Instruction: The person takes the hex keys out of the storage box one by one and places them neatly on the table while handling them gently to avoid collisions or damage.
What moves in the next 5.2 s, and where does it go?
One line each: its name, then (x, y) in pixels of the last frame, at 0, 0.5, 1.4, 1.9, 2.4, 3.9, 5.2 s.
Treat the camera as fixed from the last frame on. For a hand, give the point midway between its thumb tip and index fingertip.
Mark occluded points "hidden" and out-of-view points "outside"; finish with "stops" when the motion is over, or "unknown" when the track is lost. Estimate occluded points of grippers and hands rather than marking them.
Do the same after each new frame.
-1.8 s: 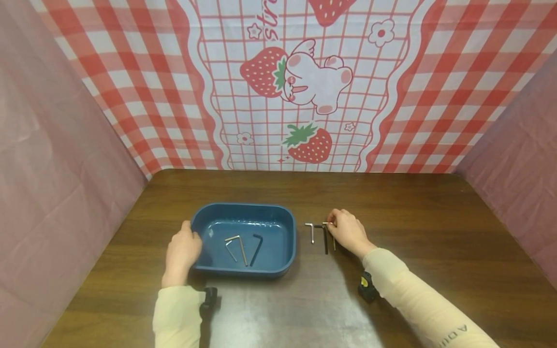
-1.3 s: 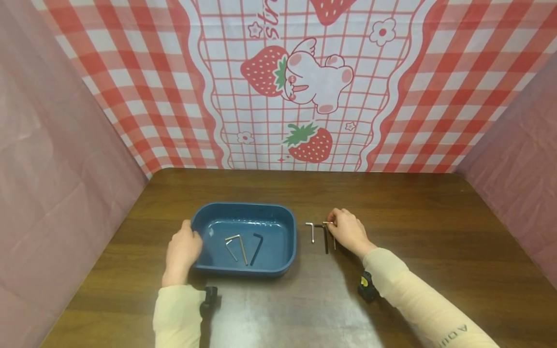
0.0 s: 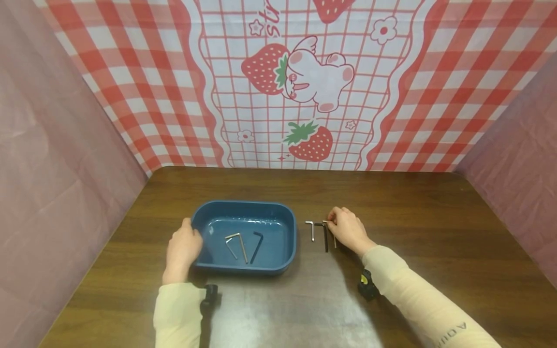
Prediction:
right hand: (333, 221) (309, 211) (268, 224) (264, 232) (266, 231) (264, 237) (267, 235)

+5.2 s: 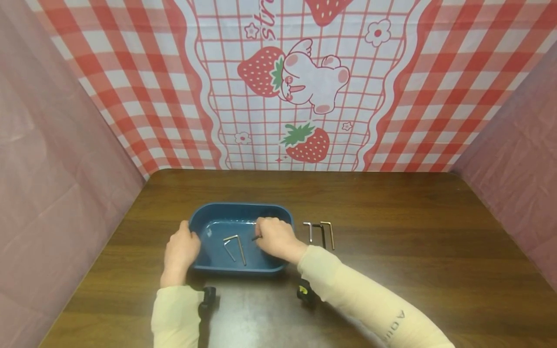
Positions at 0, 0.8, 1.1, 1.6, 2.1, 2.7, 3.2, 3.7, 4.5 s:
black hex key: (258, 238) (262, 236) (264, 235) (275, 236) (287, 226) (314, 220) (337, 227) (347, 238) (343, 237)
right hand: (265, 237) (268, 235) (268, 234) (276, 227) (290, 215) (315, 210) (335, 215) (343, 224) (341, 227)

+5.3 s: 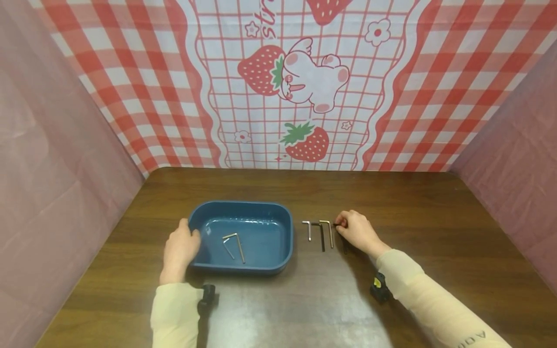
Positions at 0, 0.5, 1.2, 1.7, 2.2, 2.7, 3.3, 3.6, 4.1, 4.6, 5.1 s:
long gold hex key: (239, 246) (239, 246) (239, 246) (239, 246) (239, 246) (239, 246) (239, 246) (239, 246) (234, 236) (236, 242) (238, 243)
right hand: (342, 226) (342, 225) (343, 225) (332, 218) (297, 212) (264, 226) (245, 242) (241, 246) (246, 249) (254, 245) (255, 248)

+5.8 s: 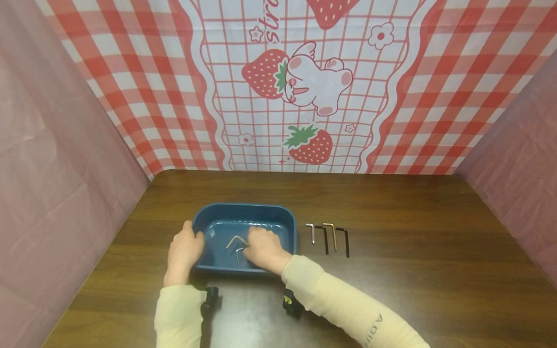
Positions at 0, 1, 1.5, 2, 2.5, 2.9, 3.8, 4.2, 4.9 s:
long gold hex key: (241, 240) (253, 228) (258, 226) (264, 226) (269, 221) (282, 218) (331, 227) (346, 228) (359, 237)
right hand: (256, 246) (262, 239) (268, 237) (272, 234) (277, 230) (289, 226) (334, 233) (350, 233) (363, 239)

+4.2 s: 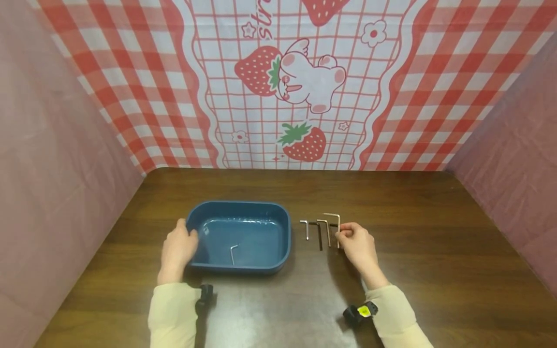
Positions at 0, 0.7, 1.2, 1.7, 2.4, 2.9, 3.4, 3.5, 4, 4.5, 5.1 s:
long gold hex key: (339, 225) (351, 235) stops
right hand: (343, 230) (356, 236) (358, 235) (358, 235) (358, 237) (355, 227) (332, 219) (326, 218) (308, 211) (274, 215) (247, 232)

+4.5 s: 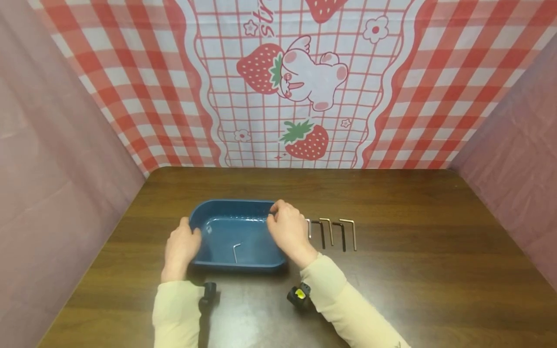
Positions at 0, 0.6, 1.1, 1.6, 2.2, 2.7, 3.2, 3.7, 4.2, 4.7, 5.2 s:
small silver hex key: (234, 251) (234, 251) (235, 250) (237, 248) hidden hidden hidden (245, 235) (252, 232) (272, 234) (302, 219)
right hand: (277, 212) (250, 229) (241, 240) (241, 250) (246, 250) (247, 251) (248, 243) (252, 236) (257, 230) (272, 224) (304, 211)

